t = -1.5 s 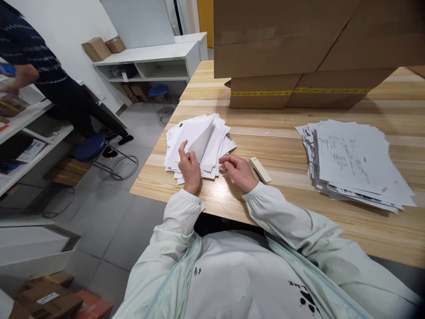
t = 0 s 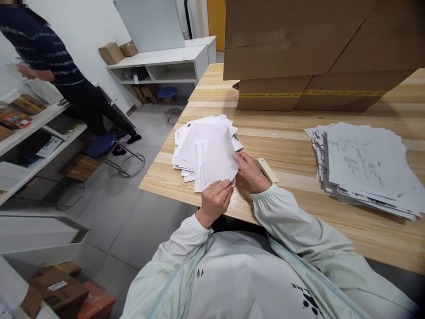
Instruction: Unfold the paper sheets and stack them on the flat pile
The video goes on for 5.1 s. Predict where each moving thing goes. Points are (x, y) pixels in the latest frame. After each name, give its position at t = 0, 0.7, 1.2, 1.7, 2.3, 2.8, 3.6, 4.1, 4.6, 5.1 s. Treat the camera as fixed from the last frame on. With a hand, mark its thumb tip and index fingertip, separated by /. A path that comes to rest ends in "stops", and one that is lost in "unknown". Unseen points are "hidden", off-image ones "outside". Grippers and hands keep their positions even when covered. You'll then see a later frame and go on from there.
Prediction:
white sheet with round stamp: (215, 156) (283, 202) (328, 145) (321, 153) (253, 176) (250, 173) (252, 172) (252, 168) (310, 227) (313, 218)
white sheet with printed paragraph: hidden (249, 168) (234, 173) (235, 172) (216, 173) hidden hidden hidden hidden hidden
left hand: (234, 189)/(237, 186) (226, 179)/(230, 169) (217, 168)/(222, 163) (213, 165)/(221, 160) (226, 164)/(233, 161) (232, 171)/(231, 166) (233, 169)/(229, 163) (234, 168)/(228, 156) (302, 228)/(299, 221) (295, 217)/(297, 204)
right hand: (229, 156)/(229, 157) (281, 192)/(267, 193) (324, 155)/(315, 157) (316, 157)/(312, 160) (261, 172)/(273, 183) (253, 179)/(254, 172) (249, 179)/(251, 171) (259, 174)/(258, 173) (317, 208)/(310, 198) (319, 201)/(314, 191)

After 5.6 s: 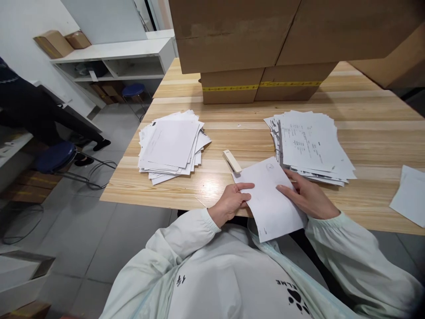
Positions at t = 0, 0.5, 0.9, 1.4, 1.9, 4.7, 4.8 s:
white sheet with round stamp: (270, 198) (274, 214) (271, 219) (298, 195) (314, 141) (304, 147) (304, 147)
plain white paper sheets: (171, 143) (171, 143) (171, 143) (171, 143) (171, 143) (185, 148) (194, 159)
left hand: (254, 200)/(256, 186) (253, 198)/(256, 187) (254, 200)/(257, 189) (268, 198)/(280, 188) (195, 185)/(197, 179) (191, 172)/(193, 174) (198, 183)/(201, 184)
right hand: (281, 185)/(281, 170) (213, 154)/(210, 148) (212, 152)/(210, 140) (323, 209)/(313, 204) (332, 148)/(333, 152) unknown

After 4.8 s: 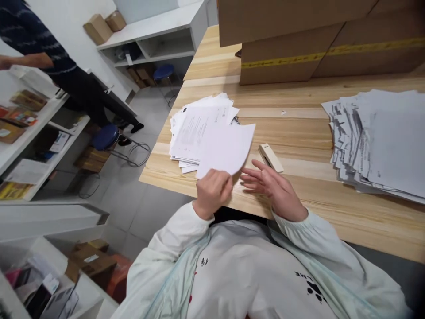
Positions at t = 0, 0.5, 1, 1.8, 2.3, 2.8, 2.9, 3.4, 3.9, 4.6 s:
left hand: (229, 178)/(232, 180) (241, 169)/(233, 163) (238, 166)/(230, 161) (238, 165)/(231, 160) (237, 162)/(231, 166) (234, 160)/(232, 164) (234, 159)/(233, 164) (238, 160)/(232, 165) (234, 161)/(231, 169) (234, 162)/(232, 169)
right hand: (262, 172)/(253, 161) (229, 183)/(236, 152) (230, 185)/(238, 152) (229, 184)/(237, 153) (229, 184)/(239, 152) (235, 178)/(237, 158) (234, 178)/(236, 157) (233, 180)/(236, 156) (238, 174)/(245, 154) (241, 174)/(250, 151)

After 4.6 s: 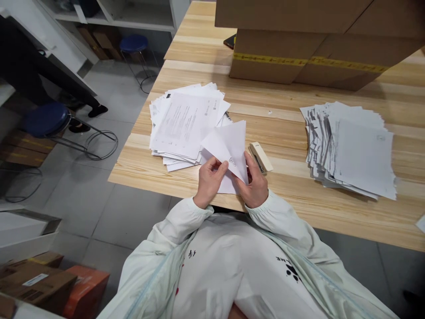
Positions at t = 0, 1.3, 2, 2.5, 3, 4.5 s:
plain white paper sheets: (227, 151) (224, 154) (207, 93) (192, 118) hidden (189, 117)
left hand: (229, 161)/(225, 169) (230, 161)/(226, 170) (222, 126)/(215, 133) (188, 120)/(166, 109) unknown
right hand: (234, 174)/(246, 151) (228, 170)/(237, 149) (217, 139)/(218, 122) (214, 142)/(214, 131) (213, 142)/(210, 138) (215, 128)/(211, 122)

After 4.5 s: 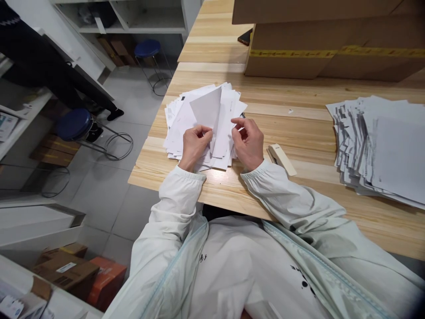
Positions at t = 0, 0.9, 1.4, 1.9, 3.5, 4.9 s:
plain white paper sheets: (205, 120) (244, 152) (295, 172) (341, 163) (281, 174) (330, 217)
left hand: (212, 134)/(213, 134) (270, 185)/(269, 187) (263, 166)/(265, 157) (256, 147)/(255, 150) (256, 175)/(247, 171) (300, 208)/(305, 196)
right hand: (232, 130)/(228, 124) (258, 154)/(253, 153) (314, 169)/(307, 163) (333, 160)/(335, 159) (270, 184)/(278, 170) (415, 164)/(382, 157)

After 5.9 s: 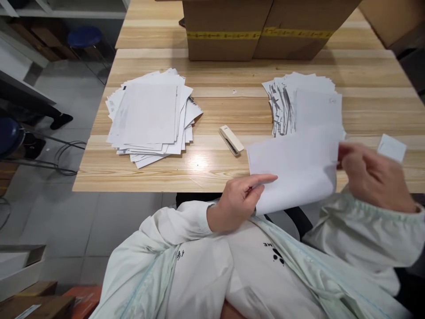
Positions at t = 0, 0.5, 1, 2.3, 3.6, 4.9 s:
plain white paper sheets: (294, 168) (344, 100) (309, 118) stops
white paper sheet: (147, 113) (147, 113) (147, 113) (141, 111) (194, 144) (257, 110)
cream stapler: (232, 140) (228, 135) (225, 129) stops
left hand: (261, 187)/(275, 181) (250, 151)/(250, 147) (211, 137)/(207, 126) (139, 140)/(146, 130) (209, 181)/(215, 184) (179, 145)/(186, 141)
right hand: (324, 152)/(314, 147) (341, 113)/(341, 115) (310, 124)/(313, 112) (167, 133)/(164, 135) (209, 140)/(207, 149) (253, 126)/(250, 139)

